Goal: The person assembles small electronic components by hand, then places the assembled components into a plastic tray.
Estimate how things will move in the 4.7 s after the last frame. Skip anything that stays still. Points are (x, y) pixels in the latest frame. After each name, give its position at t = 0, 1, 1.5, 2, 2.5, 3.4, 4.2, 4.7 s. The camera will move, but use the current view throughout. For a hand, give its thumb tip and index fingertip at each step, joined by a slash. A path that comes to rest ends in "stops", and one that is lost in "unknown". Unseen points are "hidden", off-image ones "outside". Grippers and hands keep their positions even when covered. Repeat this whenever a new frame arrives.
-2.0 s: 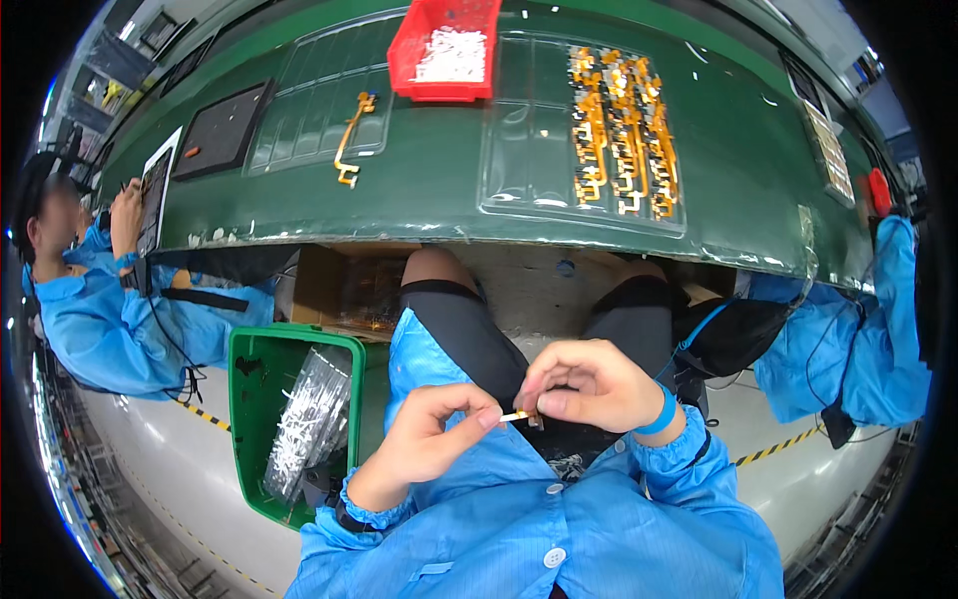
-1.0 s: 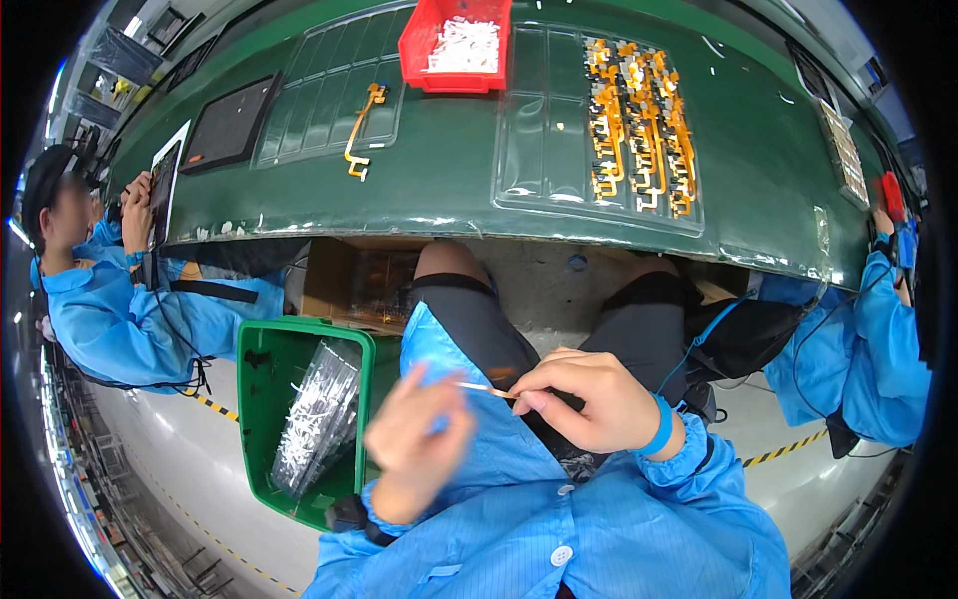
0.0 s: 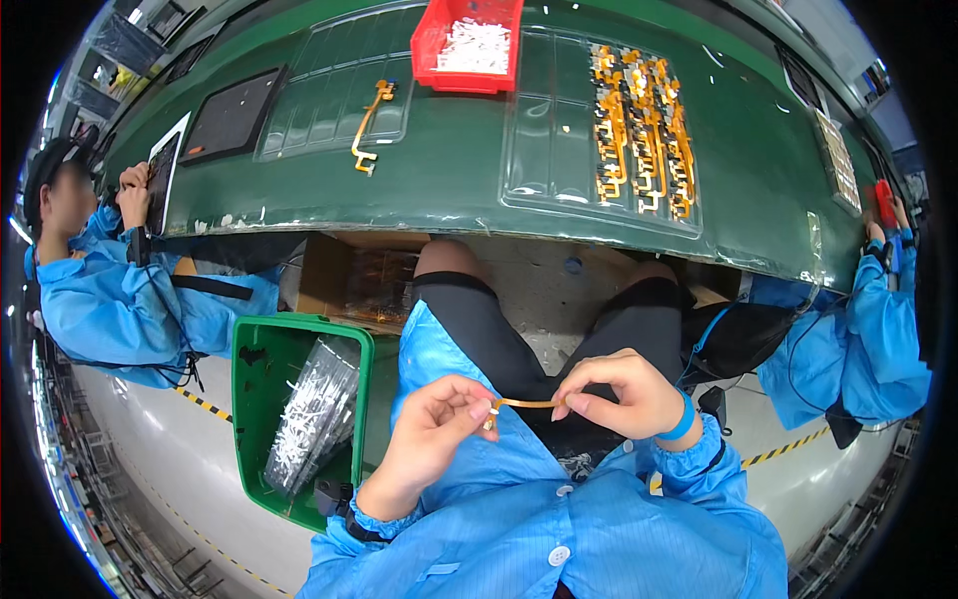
orange flex cable: (525, 403) (520, 394) (512, 350) (482, 334) (460, 316) (301, 135) (330, 125) (330, 125)
left hand: (483, 407)/(493, 397) (507, 397)/(513, 387) (306, 446)/(307, 443) (442, 343)/(467, 320) (430, 311)/(443, 289) (313, 117)/(314, 124) (448, 114)/(442, 120) (602, 184)/(591, 172)
right hand: (575, 398)/(562, 398) (539, 401)/(527, 394) (528, 357)/(516, 342) (512, 348)/(499, 335) (524, 319)/(498, 316) (508, 367)/(500, 355) (608, 280)/(611, 259) (632, 212)/(633, 171)

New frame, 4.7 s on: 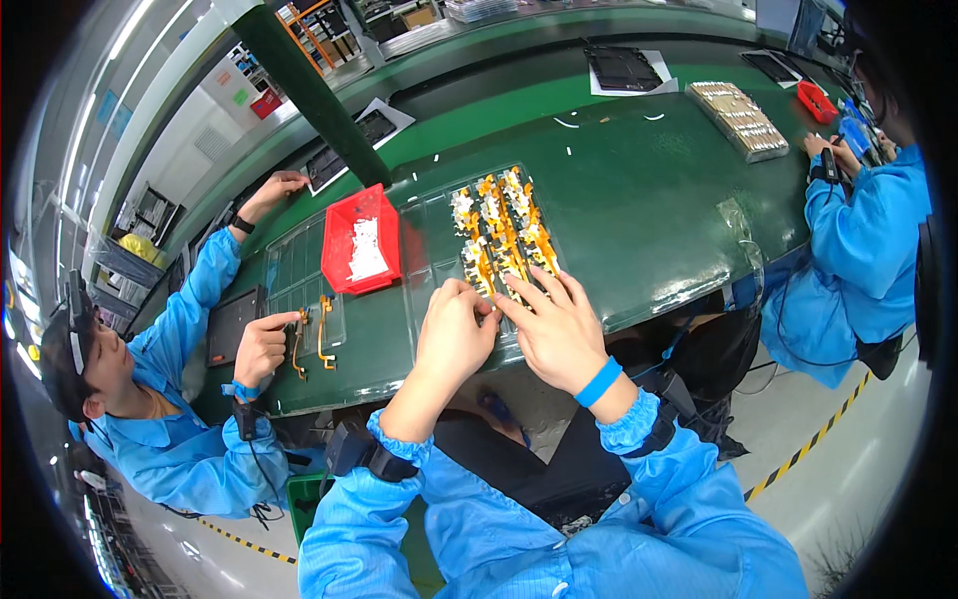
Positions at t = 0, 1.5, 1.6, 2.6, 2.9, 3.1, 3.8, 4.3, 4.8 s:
orange flex cable: hidden (456, 308) (457, 309) (420, 266) (409, 339) (435, 424) (400, 492) (412, 490) (409, 479)
left hand: (494, 313)/(482, 307) (455, 269)/(449, 283) (458, 275)/(451, 287) (417, 270)/(427, 281) (391, 339)/(401, 361) (403, 434)/(406, 448) (400, 505)/(385, 499) (414, 501)/(403, 503) (335, 538)/(326, 523)
right hand: (521, 325)/(504, 295) (506, 317)/(497, 295) (504, 317)/(496, 295) (485, 284)/(480, 269) (479, 283)/(463, 286) (448, 386)/(433, 401) (416, 493)/(409, 483) (417, 491)/(414, 486) (416, 473)/(410, 465)

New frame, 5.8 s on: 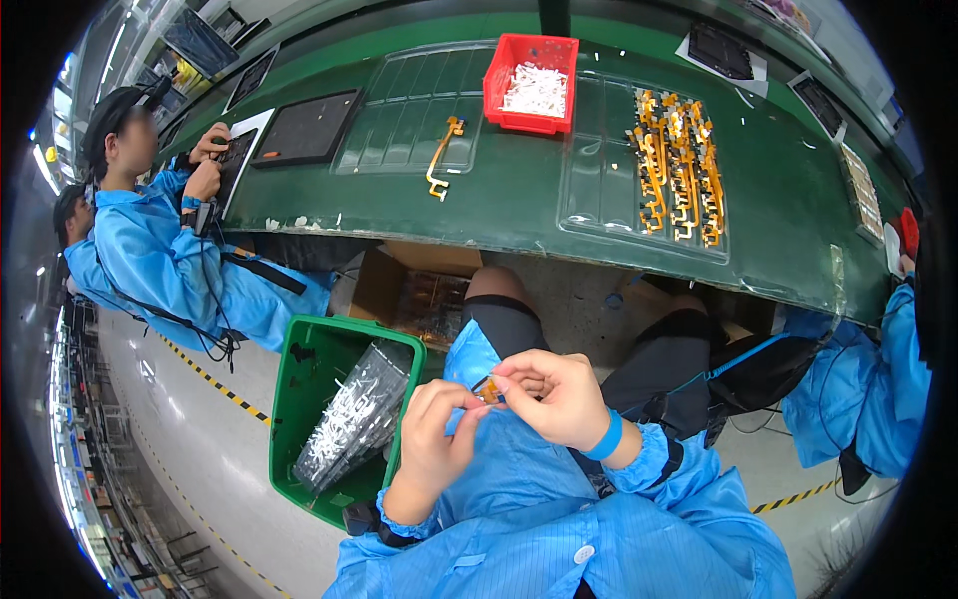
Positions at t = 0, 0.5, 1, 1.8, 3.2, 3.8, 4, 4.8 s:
orange flex cable: (488, 389) (488, 406) (499, 408) (572, 415) (537, 404) (549, 420) (546, 401) (543, 408)
left hand: (482, 407)/(472, 406) (480, 409)/(470, 407) (351, 427)/(335, 408) (557, 406)/(556, 416) (458, 405)/(473, 372) (544, 405)/(548, 402) (533, 406)/(536, 391) (535, 409)/(537, 405)
right hand: (501, 382)/(494, 373) (496, 397)/(489, 389) (505, 395)/(495, 386) (588, 417)/(573, 422) (575, 412)/(563, 414) (562, 419)/(554, 422) (565, 405)/(555, 407) (560, 408)/(555, 407)

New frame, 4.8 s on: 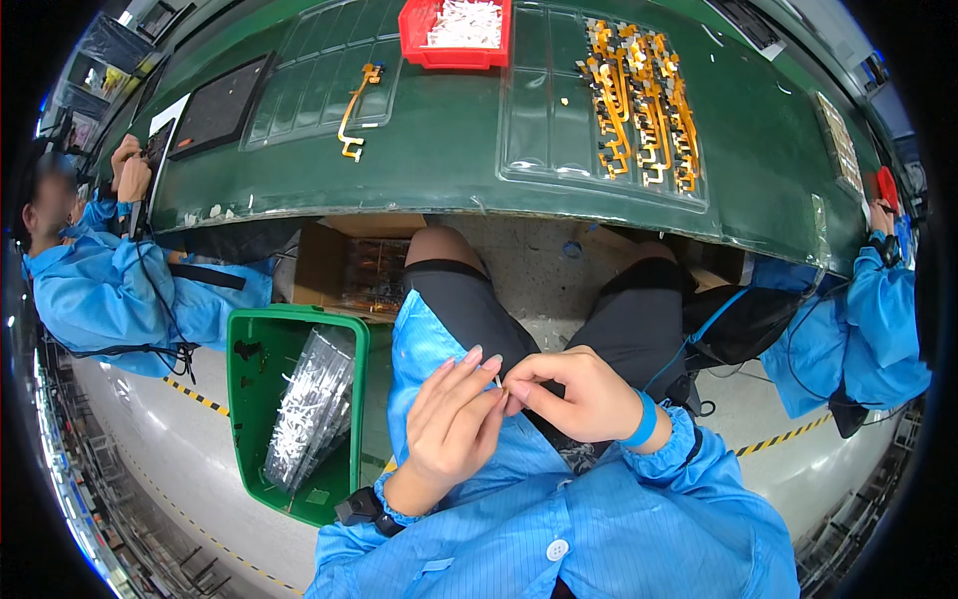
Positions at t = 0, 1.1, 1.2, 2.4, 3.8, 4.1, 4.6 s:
orange flex cable: (503, 389) (473, 310) (470, 300) (291, 156) (285, 117) stops
left hand: (493, 394)/(494, 391) (409, 402)/(429, 384) (440, 394)/(481, 383) (305, 105)/(314, 110) (596, 78)/(590, 61) (595, 88)/(584, 74) (610, 48)/(597, 60)
right hand: (521, 392)/(516, 391) (487, 320)/(474, 320) (483, 303)/(468, 300) (442, 357)/(427, 345) (633, 177)/(646, 126) (620, 175)/(639, 129) (620, 175)/(635, 128)

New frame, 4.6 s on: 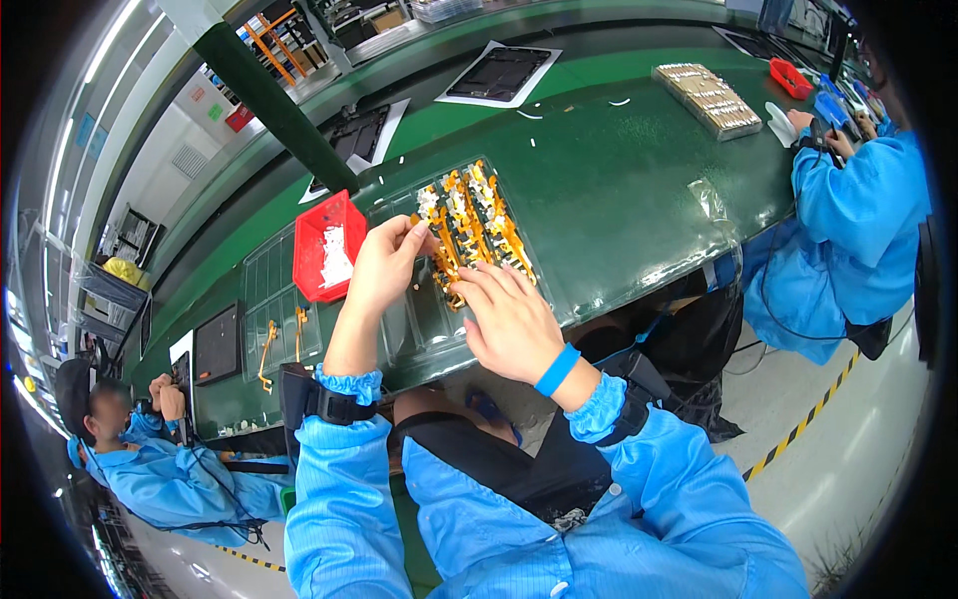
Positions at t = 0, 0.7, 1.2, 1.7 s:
orange flex cable: (434, 252) (448, 377) (433, 474) (443, 478)
left hand: (426, 225)/(427, 236) (407, 347)/(402, 339) (444, 533)/(439, 532) (461, 549)/(459, 547)
right hand: (473, 321)/(463, 283) (483, 419)/(473, 389) (443, 455)/(422, 479) (442, 472)/(441, 484)

